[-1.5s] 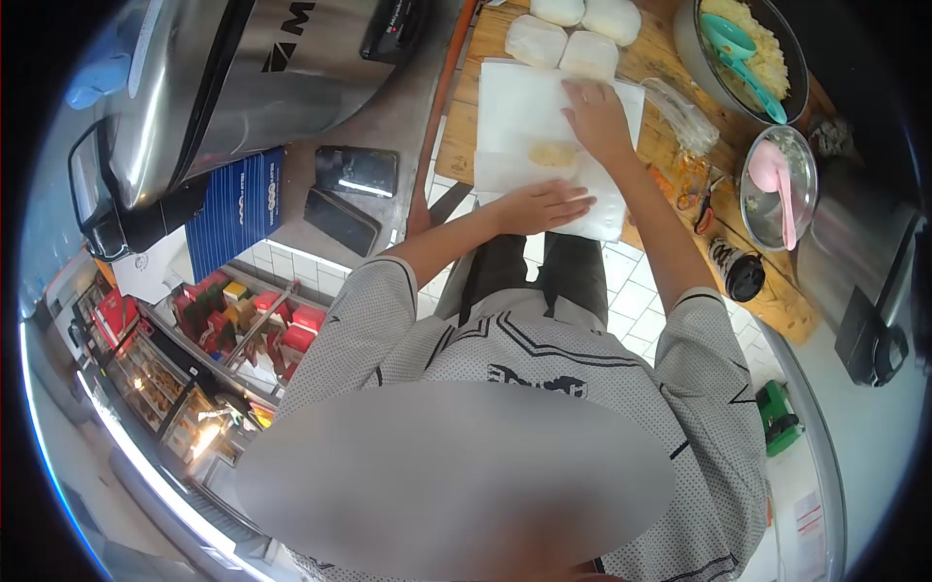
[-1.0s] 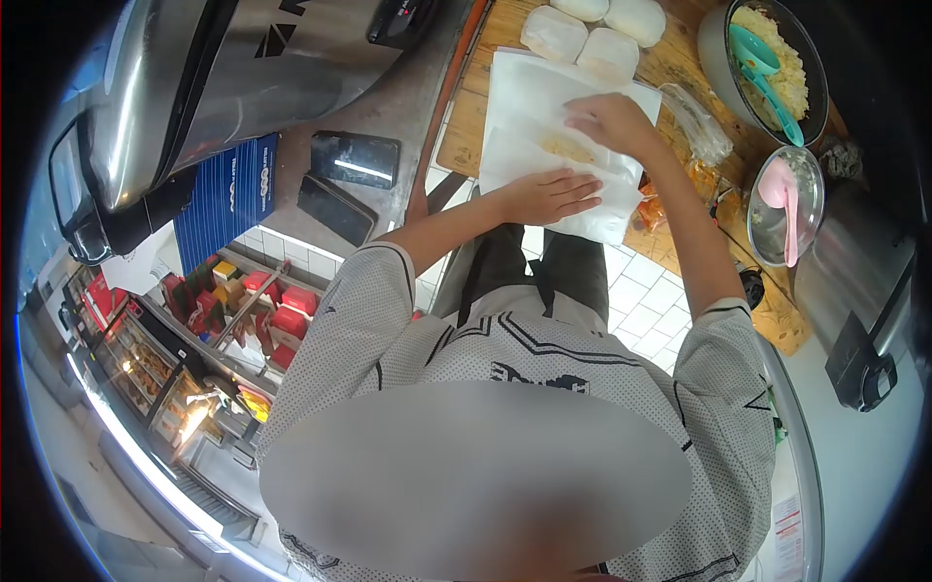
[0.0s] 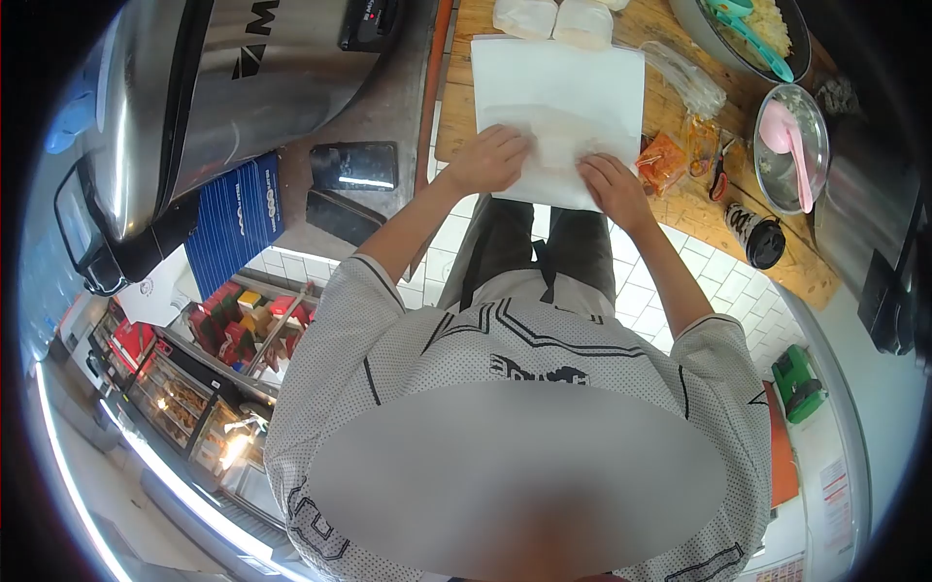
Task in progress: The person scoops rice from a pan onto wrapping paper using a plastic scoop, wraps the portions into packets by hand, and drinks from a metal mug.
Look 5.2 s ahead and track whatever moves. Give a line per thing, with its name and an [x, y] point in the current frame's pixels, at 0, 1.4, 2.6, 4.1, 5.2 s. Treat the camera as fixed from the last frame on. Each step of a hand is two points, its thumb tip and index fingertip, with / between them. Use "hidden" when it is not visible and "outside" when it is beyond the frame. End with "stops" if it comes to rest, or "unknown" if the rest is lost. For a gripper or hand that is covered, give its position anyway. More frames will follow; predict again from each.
white paper rice packet: [558, 147] [569, 146] [655, 7] hidden hidden
left hand: [517, 162]/[531, 149] [555, 165]/[536, 130] [574, 70]/[551, 46] [545, 45]/outside outside
right hand: [594, 182]/[581, 164] [593, 161]/[594, 153] [638, 0]/[677, 14] [732, 1]/outside [777, 30]/[773, 30]

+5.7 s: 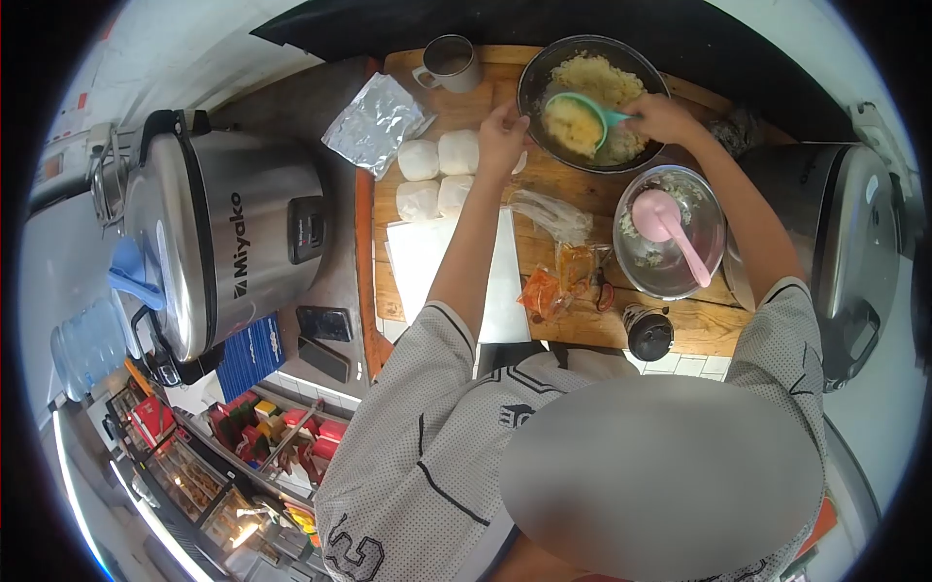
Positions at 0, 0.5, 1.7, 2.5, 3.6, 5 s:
teal plastic scoop: [580, 124] [578, 88] [606, 106] [553, 124] [608, 112] [444, 304]
left hand: [526, 121]/[520, 100] [526, 120]/[520, 101] [547, 158]/[530, 144] [551, 161]/[529, 120] [463, 281]/[437, 258] [430, 331]/[414, 280]
right hand: [624, 127]/[622, 121] [619, 94]/[605, 80] [646, 126]/[642, 138] [593, 136]/[595, 137] [654, 150]/[637, 140] [503, 325]/[485, 311]

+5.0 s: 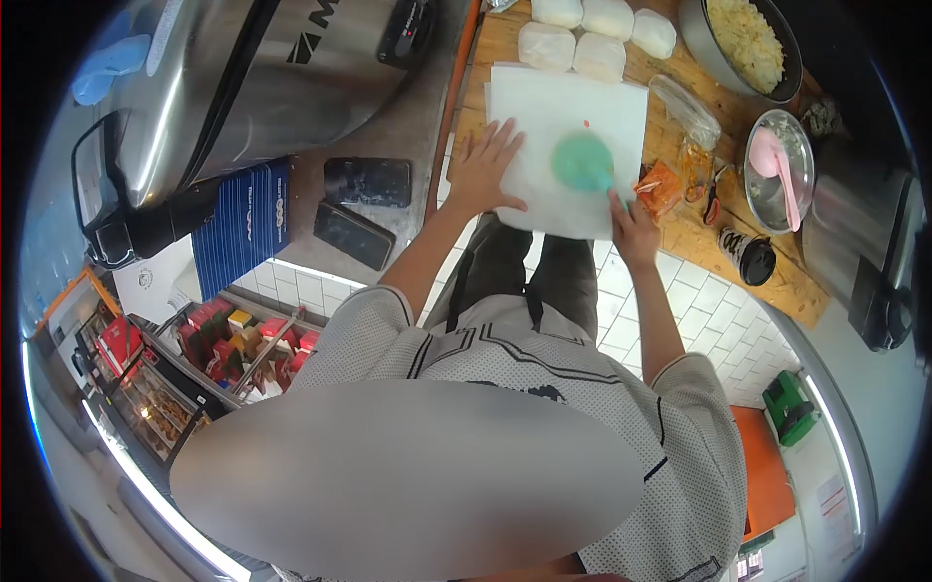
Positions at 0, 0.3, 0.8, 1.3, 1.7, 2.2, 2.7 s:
teal plastic scoop: [585, 164] [585, 159] [575, 185] [765, 112] [756, 60] stops
left hand: [525, 206]/[522, 135] [523, 208]/[522, 135] [521, 208]/[522, 132] [508, 204]/[473, 173] [509, 207]/[495, 181] [475, 229]/[458, 206] [442, 265]/[429, 239]
right hand: [617, 214]/[608, 191] [611, 208]/[605, 183] [610, 223]/[596, 200] [756, 151]/[772, 124] [766, 110]/[781, 97] [597, 231]/[607, 194] [600, 219]/[600, 207]

